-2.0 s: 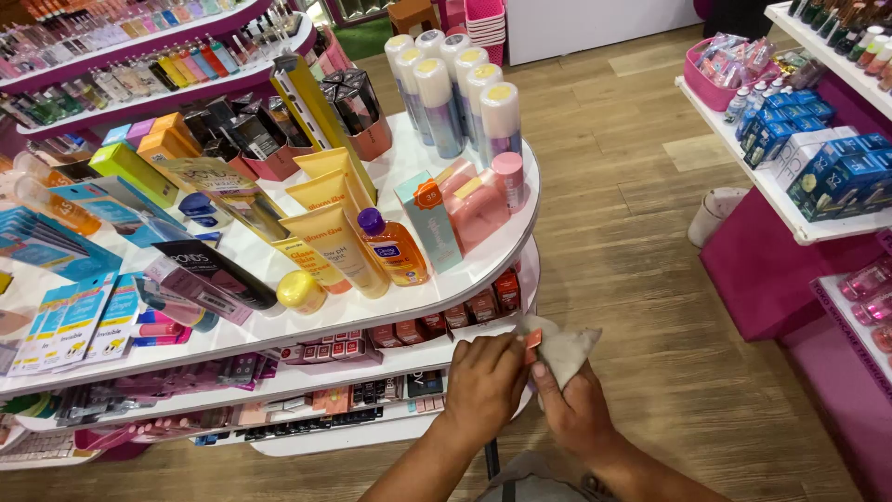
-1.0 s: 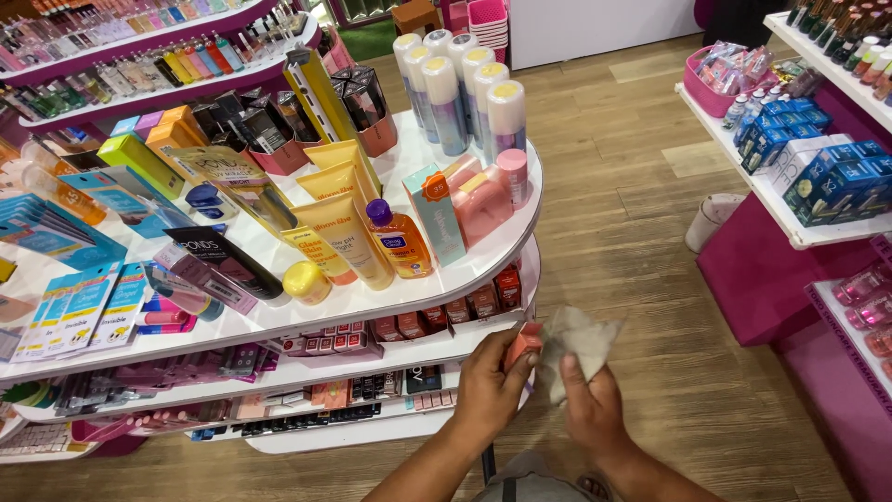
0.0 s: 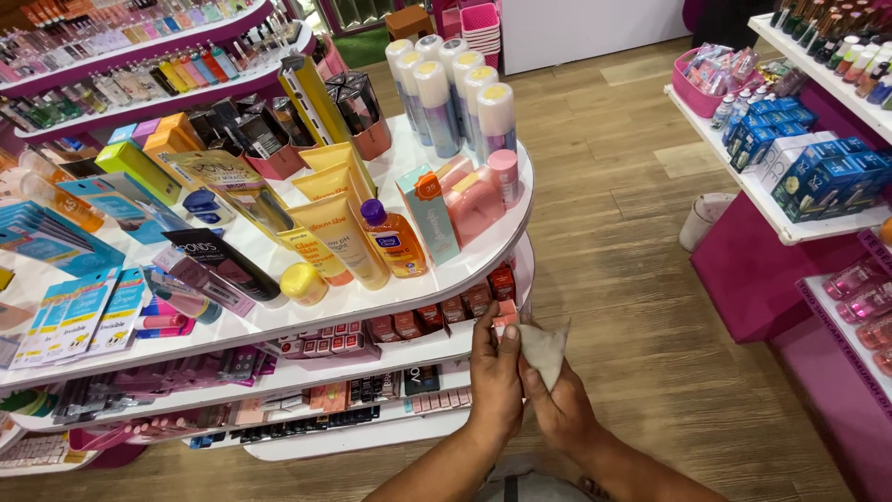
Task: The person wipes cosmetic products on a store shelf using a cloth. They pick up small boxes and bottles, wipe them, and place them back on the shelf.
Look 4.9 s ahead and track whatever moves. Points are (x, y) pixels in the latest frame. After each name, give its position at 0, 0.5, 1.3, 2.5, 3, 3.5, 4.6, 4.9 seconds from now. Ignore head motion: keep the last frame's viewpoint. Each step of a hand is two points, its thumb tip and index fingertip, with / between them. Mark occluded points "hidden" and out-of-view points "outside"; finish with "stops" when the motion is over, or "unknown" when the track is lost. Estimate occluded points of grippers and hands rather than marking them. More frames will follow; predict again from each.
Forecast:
grey cleaning cloth: (544, 351) (537, 378) (533, 385) (556, 331) (559, 332) (559, 338) stops
slim coral-pink cosmetic box: (506, 321) (491, 338) (490, 324) (519, 316) (519, 318) (519, 325) stops
left hand: (511, 328)/(498, 303) (476, 319)/(483, 311) (470, 309)/(486, 285) (516, 314)/(509, 303) (515, 321)/(508, 300) (513, 327)/(508, 308) (513, 333)/(505, 317) (518, 333)/(509, 318)
right hand: (528, 369)/(526, 324) (537, 407)/(513, 376) (538, 393)/(527, 392) (528, 346)/(535, 317) (527, 344)/(535, 324) (534, 348)/(542, 341) (529, 366)/(534, 343) (532, 359)/(537, 341)

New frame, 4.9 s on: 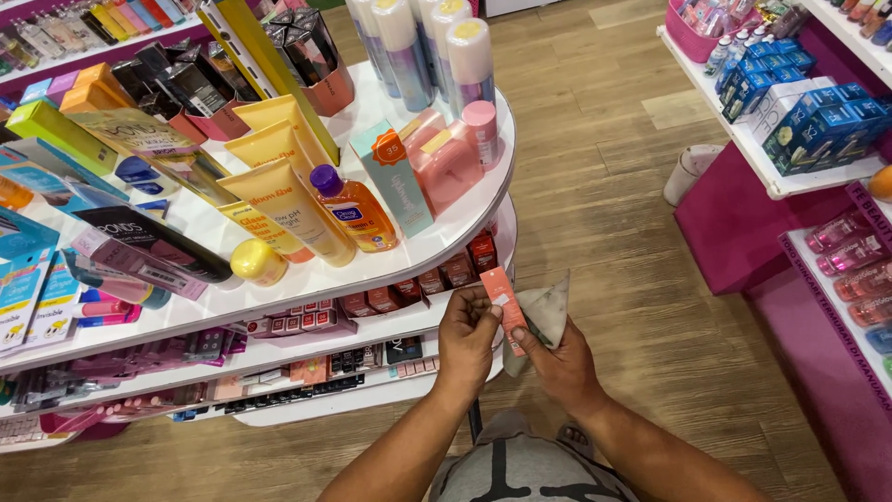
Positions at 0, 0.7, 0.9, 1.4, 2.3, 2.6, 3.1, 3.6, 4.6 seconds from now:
grey cleaning cloth: (542, 312) (558, 315) (559, 314) (558, 312) (555, 309) (552, 310) (553, 318) (547, 335) (571, 286)
slim coral-pink cosmetic box: (503, 304) (519, 317) (493, 302) (478, 273) hidden hidden hidden hidden hidden
slim red-orange cosmetic box: (482, 251) (482, 251) (482, 251) (482, 251) (482, 251) hidden hidden hidden (537, 303)
left hand: (501, 306)/(492, 290) (516, 322)/(500, 284) (503, 317)/(479, 282) (494, 278)/(470, 260) (488, 263)/(471, 230) (486, 254)/(476, 234) (482, 258)/(476, 218) (502, 269)/(514, 251) (530, 321)/(531, 284)
right hand: (516, 332)/(521, 313) (548, 300)/(545, 301) (556, 297)/(554, 301) (553, 296)/(552, 298) (548, 293)/(546, 296) (544, 295)/(541, 297) (550, 305)/(541, 306) (541, 324)/(531, 327) (558, 307)/(545, 323)

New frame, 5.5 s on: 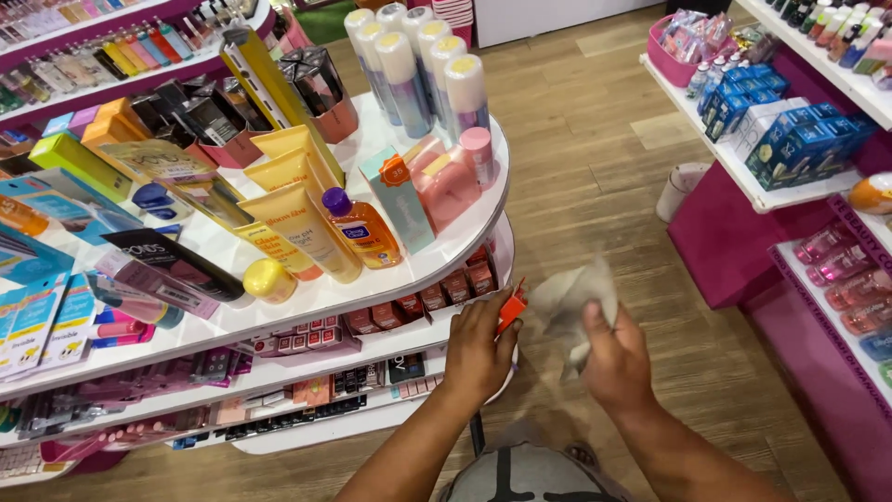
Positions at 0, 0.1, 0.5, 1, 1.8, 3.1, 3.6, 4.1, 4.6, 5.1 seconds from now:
grey cleaning cloth: (571, 304) (579, 299) (562, 302) (527, 320) (532, 337) (558, 311) (553, 318) (558, 339) (534, 318) (541, 335)
slim red-orange cosmetic box: (510, 308) (509, 309) (509, 310) (497, 309) (503, 308) (500, 307) (512, 316) (534, 325) (502, 316) (529, 289)
left hand: (518, 324)/(511, 290) (519, 325)/(512, 292) (518, 331)/(516, 307) (508, 325)/(505, 300) (520, 322)/(506, 300) (502, 324)/(490, 295) (512, 335)/(492, 297) (540, 346)/(526, 310) (530, 327)/(498, 301) (530, 315)/(511, 287)
right hand: (590, 298)/(572, 330) (602, 279)/(585, 304) (570, 303)/(558, 338) (520, 349)/(505, 338) (535, 316)/(521, 316) (556, 312)/(546, 317) (550, 300)/(549, 286) (561, 300)/(555, 297) (523, 338)/(532, 316) (525, 316)/(526, 285)

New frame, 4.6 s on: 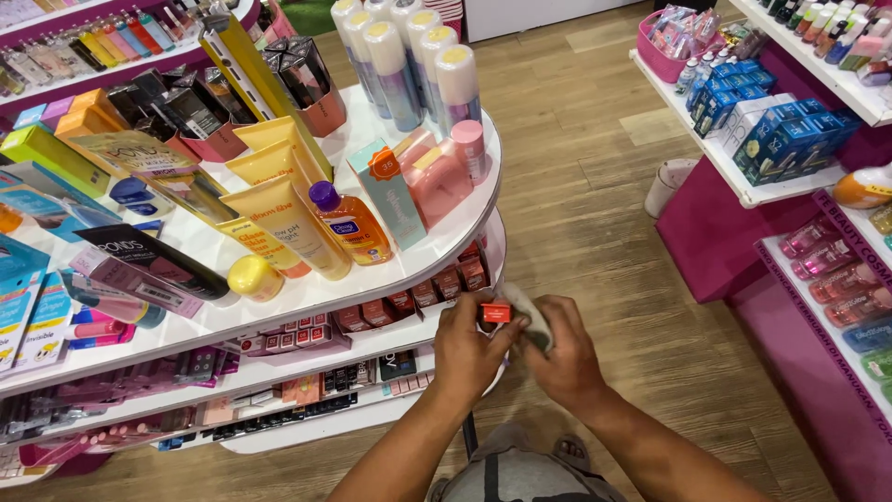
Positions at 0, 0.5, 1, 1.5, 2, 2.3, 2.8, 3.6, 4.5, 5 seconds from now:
grey cleaning cloth: (527, 315) (534, 332) (520, 286) (506, 280) (507, 284) (504, 277) (490, 271) (505, 281) (496, 336) (518, 303)
slim red-orange cosmetic box: (495, 314) (523, 286) (519, 243) (500, 238) (479, 253) (473, 264) stops
left hand: (523, 324)/(492, 298) (524, 312)/(504, 284) (492, 323)/(484, 283) (492, 322)/(485, 280) (499, 337)/(492, 298) (497, 338)/(490, 304) (497, 342)/(492, 310) (506, 337)/(497, 308) (484, 329)/(482, 325) (553, 328)/(556, 328)
right hand: (516, 335)/(525, 313) (518, 313)/(520, 282) (517, 258)/(530, 242) (498, 251)/(509, 233) (488, 267)/(489, 247) (494, 263)/(493, 236) (504, 279)/(485, 252) (516, 267)/(505, 253) (498, 322)/(495, 330) (532, 359)/(524, 364)

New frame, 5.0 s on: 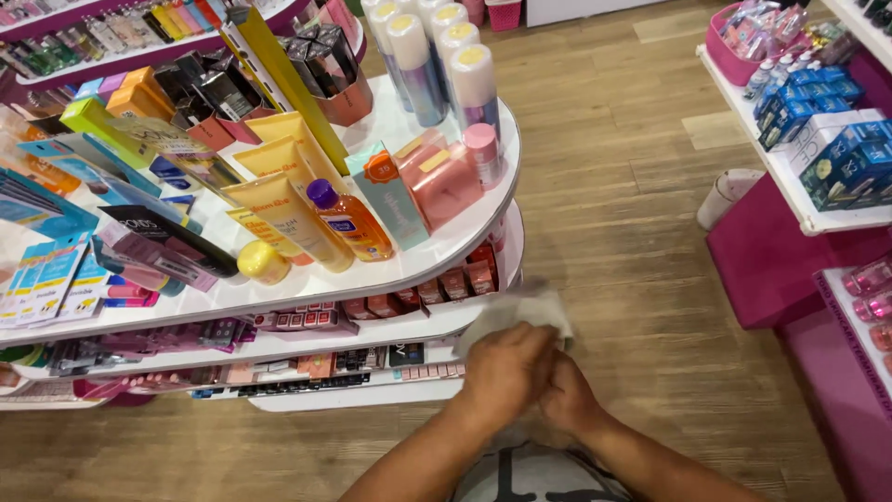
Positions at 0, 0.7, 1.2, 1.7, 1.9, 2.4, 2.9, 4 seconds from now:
grey cleaning cloth: (516, 315) (556, 336) (500, 372) (469, 384) (470, 378) (444, 395) (484, 378) (495, 360)
left hand: (548, 346)/(551, 346) (569, 391)/(572, 386) (420, 332)/(410, 312) (398, 351)/(390, 329) (407, 373)/(404, 352) (434, 375)/(435, 340) (449, 361)/(456, 344) (462, 364)/(462, 341)
right hand: (522, 374)/(514, 377) (531, 334)/(520, 338) (488, 332)/(474, 335) (475, 344)/(456, 344) (486, 351)/(464, 351) (455, 329)/(422, 328) (534, 344)/(495, 343) (519, 365)/(516, 354)

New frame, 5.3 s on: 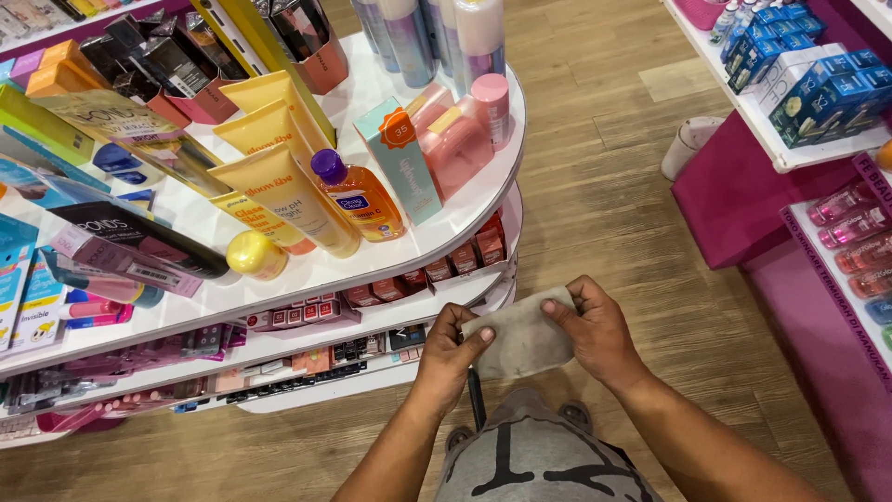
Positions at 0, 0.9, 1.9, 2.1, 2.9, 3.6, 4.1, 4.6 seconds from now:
grey cleaning cloth: (521, 336) (516, 325) (511, 341) (520, 332) (514, 330) (516, 327) (510, 321) (475, 291)
small salmon cosmetic box: hidden hidden hidden hidden hidden (397, 297) (406, 333) (463, 309)
left hand: (493, 331)/(479, 323) (516, 343)/(503, 346) (500, 323)/(503, 318) (477, 316)/(472, 302) (410, 297)/(392, 285) (407, 308)/(393, 296) (425, 330)/(403, 319) (475, 316)/(454, 287)
right hand: (542, 304)/(554, 311) (540, 310)/(543, 294) (520, 338)/(500, 319) (522, 325)/(511, 304) (508, 321)/(499, 306) (518, 322)/(505, 302) (510, 318)/(498, 294) (474, 318)/(463, 300)

